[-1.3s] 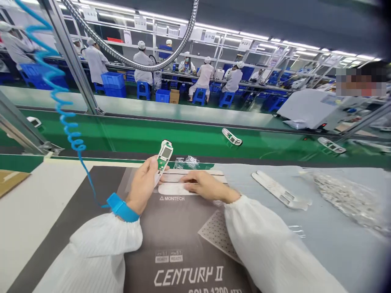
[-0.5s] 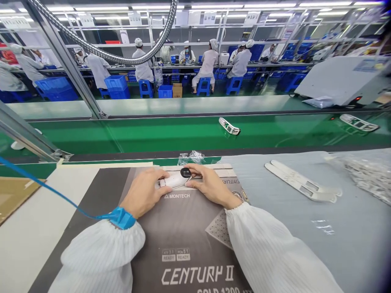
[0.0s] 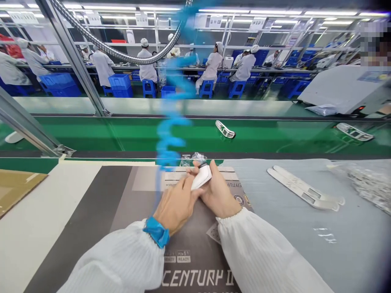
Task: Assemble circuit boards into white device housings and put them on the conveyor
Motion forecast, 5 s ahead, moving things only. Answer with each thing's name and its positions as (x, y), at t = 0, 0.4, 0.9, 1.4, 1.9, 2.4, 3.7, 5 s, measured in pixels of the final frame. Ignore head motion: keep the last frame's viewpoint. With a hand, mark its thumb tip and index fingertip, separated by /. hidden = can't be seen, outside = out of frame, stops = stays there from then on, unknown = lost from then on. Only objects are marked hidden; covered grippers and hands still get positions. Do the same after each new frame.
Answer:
white device housing with circuit board: (201, 177) (182, 171) (179, 174) (186, 173) (183, 173) (178, 182) (137, 153) (63, 129)
white device housing with circuit board: (225, 129) (225, 129) (225, 129) (225, 129) (225, 129) (225, 129) (225, 129) (181, 183)
white plastic front cover: hidden hidden hidden (188, 174) (184, 171) (180, 180) (143, 155) hidden
left hand: (200, 190)/(197, 175) (187, 176)/(181, 163) (190, 179)/(186, 165) (181, 169)/(186, 186) (184, 166)/(183, 188) (184, 166)/(187, 189) (155, 146)/(153, 154) (177, 170)/(175, 166)
right hand: (211, 157)/(199, 165) (200, 157)/(184, 164) (195, 160)/(182, 169) (205, 156)/(192, 162) (195, 165)/(192, 158) (192, 170)/(190, 163) (187, 167)/(191, 160) (182, 172)/(185, 161)

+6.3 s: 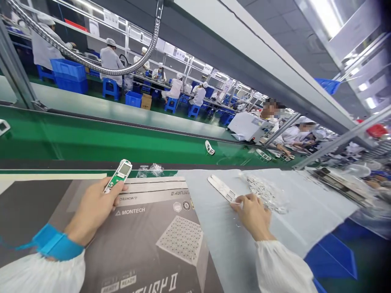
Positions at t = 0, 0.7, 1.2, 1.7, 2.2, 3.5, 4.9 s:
white device housing with circuit board: (118, 177) (131, 182) (148, 179) (141, 184) (130, 183) outside outside
white device housing with circuit board: (210, 147) (210, 147) (210, 147) (210, 147) (210, 147) (173, 144) (137, 176)
white plastic front cover: (222, 190) (142, 190) hidden hidden hidden hidden hidden
left hand: (126, 180)/(124, 187) (136, 190)/(138, 179) (147, 193)/(151, 180) (148, 192)/(143, 174) (127, 184)/(124, 180) (117, 184)/(118, 171) (134, 180)/(134, 182)
right hand: (233, 199)/(235, 201) (150, 186)/(149, 174) (167, 170)/(154, 172) (156, 174)/(144, 176) (161, 172)/(153, 173) (174, 150)/(174, 148) (156, 170)/(157, 175)

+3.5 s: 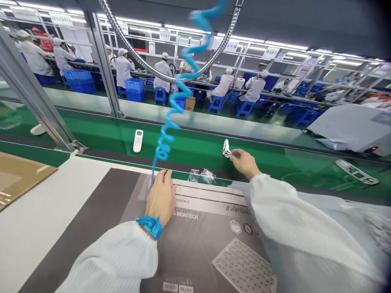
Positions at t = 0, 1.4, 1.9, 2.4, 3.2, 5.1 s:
white device housing with circuit board: (227, 149) (193, 181) (179, 175) (191, 181) (200, 187) (197, 185)
white plastic front cover: (328, 231) (328, 231) (328, 231) (328, 231) hidden (286, 199)
left hand: (172, 184)/(173, 172) (190, 184)/(188, 186) (194, 187)/(188, 177) (207, 199)/(199, 185) (215, 207)/(208, 194) (198, 181)/(203, 189)
right hand: (227, 156)/(228, 153) (211, 178)/(211, 183) (245, 192)/(248, 185) (267, 197)/(264, 202) unknown

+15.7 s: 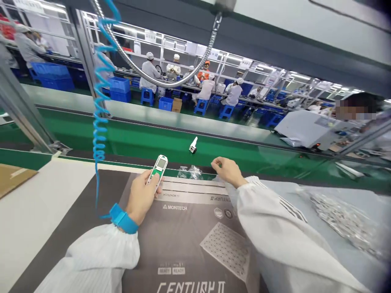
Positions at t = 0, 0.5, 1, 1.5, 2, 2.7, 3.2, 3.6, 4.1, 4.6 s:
white device housing with circuit board: (157, 172) (165, 175) (117, 174) stops
white device housing with circuit board: (193, 145) (175, 142) (168, 184) (162, 178) (153, 171) (177, 190) (172, 188) (169, 188) (178, 187) (179, 186)
white plastic front cover: hidden hidden hidden (253, 196) (228, 197) (187, 198) hidden hidden hidden hidden
left hand: (161, 173)/(163, 175) (160, 183)/(163, 178) (165, 187)/(167, 184) (164, 183)/(163, 179) (164, 170)/(164, 176) (182, 197)/(182, 187) (174, 194)/(175, 185) (172, 194)/(172, 185) (184, 198)/(187, 187) (186, 194)/(179, 185)
right hand: (212, 163)/(212, 166) (173, 144)/(173, 142) (169, 166)/(165, 167) (260, 206)/(263, 211) unknown

